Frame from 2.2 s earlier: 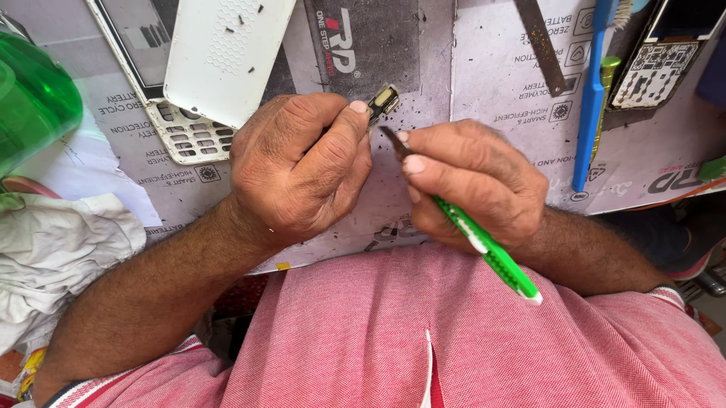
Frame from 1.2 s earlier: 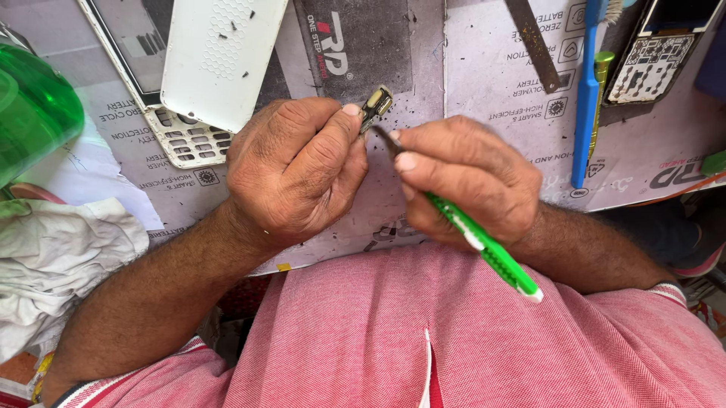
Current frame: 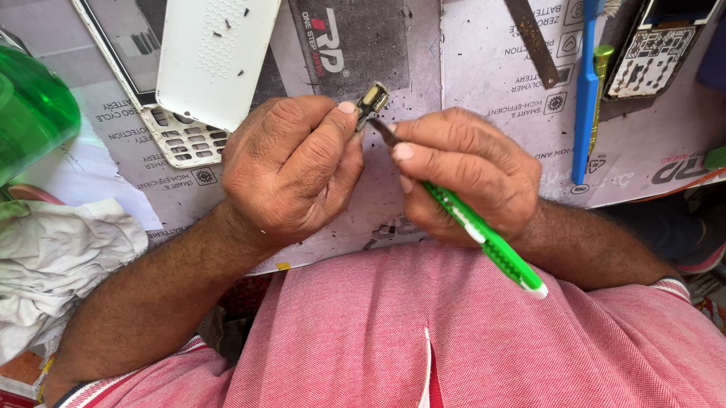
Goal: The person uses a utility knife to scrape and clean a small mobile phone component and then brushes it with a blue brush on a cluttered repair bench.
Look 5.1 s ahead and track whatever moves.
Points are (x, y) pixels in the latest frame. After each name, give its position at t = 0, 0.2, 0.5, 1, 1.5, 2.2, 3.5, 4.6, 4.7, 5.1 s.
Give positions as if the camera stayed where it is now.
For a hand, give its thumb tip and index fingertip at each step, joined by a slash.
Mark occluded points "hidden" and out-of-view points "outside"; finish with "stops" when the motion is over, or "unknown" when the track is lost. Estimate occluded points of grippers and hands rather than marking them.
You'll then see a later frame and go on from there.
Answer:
green utility knife: (462, 213) (455, 217) (461, 214) (465, 213) (497, 197) (500, 167) (453, 225) (452, 224) (452, 222) (462, 221)
small phone keypad: (368, 107) (367, 108) (367, 106) (368, 108) (372, 120) (385, 140) (361, 115) stops
left hand: (358, 124)/(350, 103) (360, 124)/(352, 107) (357, 123)/(352, 105) (353, 125)/(347, 110) (369, 127)/(361, 107) (387, 160)/(380, 127) (363, 126)/(345, 114) (361, 132)/(346, 118) (360, 132)/(346, 119) (366, 125)/(348, 112)
right hand: (394, 164)/(398, 146) (401, 169)/(403, 157) (395, 173)/(399, 153) (404, 176)/(404, 149) (430, 170)/(457, 143) (421, 145)/(452, 116) (398, 180)/(395, 167) (395, 174)/(390, 162) (400, 175)/(394, 161) (402, 174)/(399, 161)

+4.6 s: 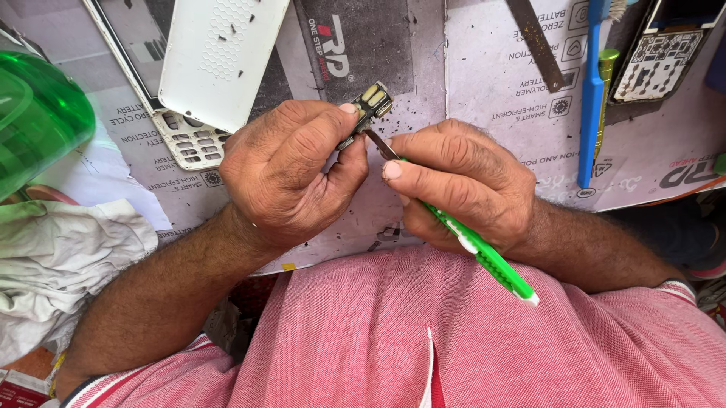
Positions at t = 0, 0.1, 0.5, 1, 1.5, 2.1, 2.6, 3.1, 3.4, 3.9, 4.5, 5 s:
green utility knife: (453, 223) (453, 221) (463, 220) (465, 217) (463, 217) (484, 223) (465, 218) (472, 216) (473, 209) (470, 217) stops
right hand: (397, 173)/(390, 161) (402, 174)/(394, 160) (404, 173)/(399, 160) (404, 172)/(398, 155) (408, 173)/(401, 157) (421, 179)/(428, 165) (405, 172)/(412, 159) (409, 166)/(422, 153) (410, 164)/(421, 152) (410, 166)/(417, 156) (410, 167)/(419, 157) (413, 172)/(421, 162)

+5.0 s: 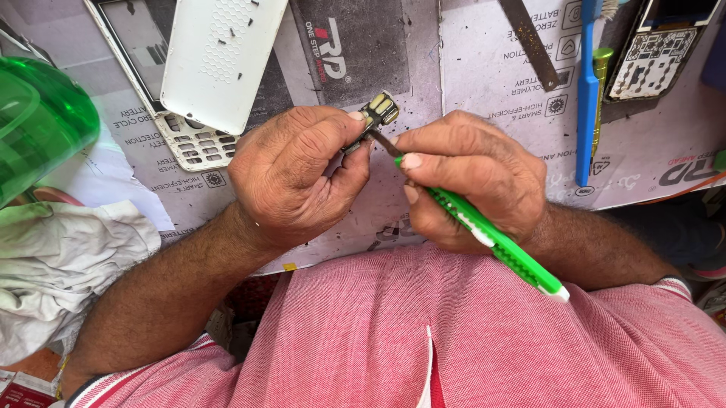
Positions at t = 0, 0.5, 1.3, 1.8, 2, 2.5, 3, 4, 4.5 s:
green utility knife: (468, 215) (473, 214) (474, 214) (492, 206) (511, 170) (488, 159) (488, 147) (442, 214) (445, 213)
small phone keypad: (372, 118) (373, 117) (372, 117) (368, 112) (375, 121) (379, 131) (378, 122) (350, 103) (351, 99)
left hand: (369, 136)/(355, 121) (369, 136)/(355, 121) (368, 135)/(354, 119) (368, 130)/(349, 111) (374, 146)/(359, 113) (380, 160)/(367, 118) (377, 149)/(367, 124) (353, 125)/(347, 102) (353, 124)/(347, 104)
right hand: (411, 170)/(419, 159) (414, 165)/(421, 152) (414, 165)/(420, 153) (419, 160)/(444, 134) (443, 170)/(469, 114) (420, 143)/(446, 123) (433, 152)/(454, 107) (402, 175)/(394, 160) (403, 173)/(394, 160)

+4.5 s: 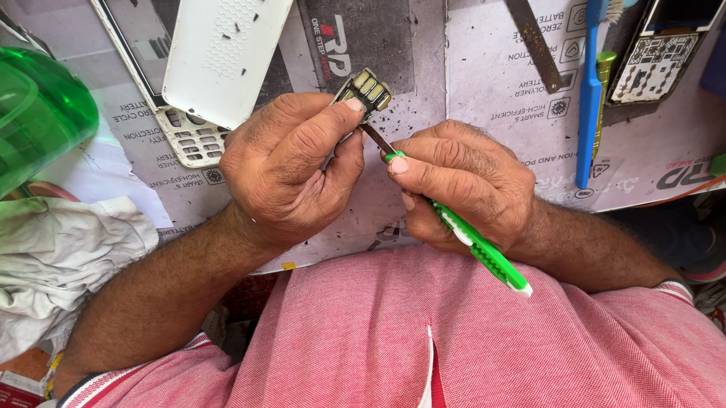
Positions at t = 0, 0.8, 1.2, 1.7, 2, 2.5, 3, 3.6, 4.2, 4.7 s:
green utility knife: (449, 215) (466, 208) (463, 206) (459, 209) (459, 211) (452, 215) (453, 212) (453, 212) (463, 209) (458, 211)
right hand: (407, 175)/(401, 162) (417, 170)/(415, 148) (414, 167)/(410, 145) (413, 166)/(408, 151) (413, 171)/(407, 152) (408, 176)/(399, 161) (409, 173)/(402, 156) (409, 173)/(400, 159) (406, 173)/(405, 152) (409, 171)/(403, 154)

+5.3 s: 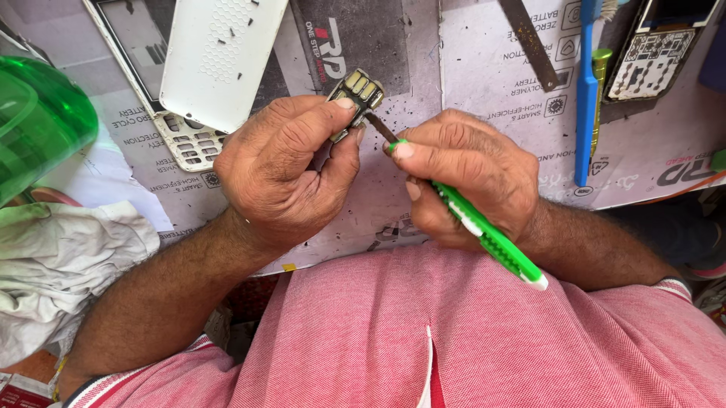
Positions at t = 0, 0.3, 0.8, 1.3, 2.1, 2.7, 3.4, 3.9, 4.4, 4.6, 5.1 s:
green utility knife: (457, 203) (455, 209) (495, 170) (491, 147) (480, 152) (487, 146) (475, 150) (473, 156) (482, 148) (482, 143) (481, 139)
small phone keypad: (352, 102) (356, 101) (367, 112) (383, 121) (384, 136) (388, 130) (384, 156) (371, 138) (369, 145) (374, 147) (365, 144)
left hand: (361, 123)/(345, 109) (360, 128)/(344, 111) (368, 137)/(356, 110) (383, 153)/(385, 123) (381, 160)/(377, 125) (371, 158)/(366, 108) (357, 148)/(337, 98) (376, 145)/(385, 128) (391, 168)/(381, 124) (392, 163)/(388, 120) (385, 160)/(368, 124)
right hand: (411, 171)/(403, 151) (411, 168)/(404, 148) (428, 168)/(451, 121) (414, 157)/(459, 117) (416, 154)/(443, 112) (421, 152)/(451, 110) (404, 160)/(436, 122) (408, 152)/(436, 132) (408, 160)/(450, 122) (410, 157)/(454, 116) (410, 153)/(452, 110)

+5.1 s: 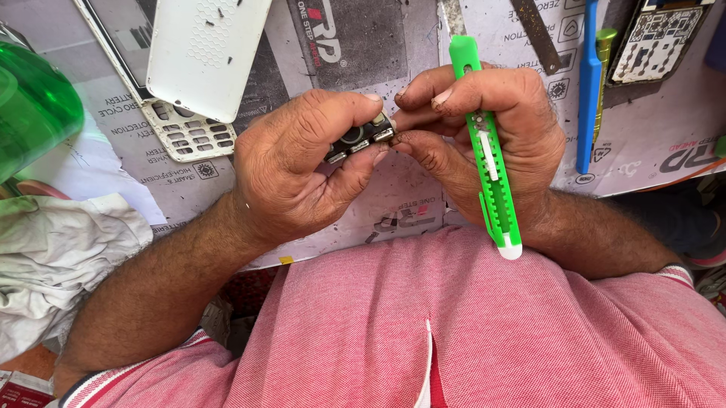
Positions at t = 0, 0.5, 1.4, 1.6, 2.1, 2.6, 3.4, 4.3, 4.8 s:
green utility knife: (482, 129) (461, 204) (452, 195) (453, 209) (462, 202) (461, 198) stops
small phone keypad: (361, 136) (335, 131) stops
left hand: (382, 153)/(363, 115) (356, 118)/(338, 91) (352, 116)/(331, 95) stops
right hand: (408, 144)/(451, 98) (421, 197)/(424, 151) (396, 153)/(393, 132) (398, 169)/(399, 149) (404, 161)/(404, 142) (404, 164)/(403, 143) (413, 162)/(408, 143) (400, 161)/(402, 139) (405, 162)/(405, 143)

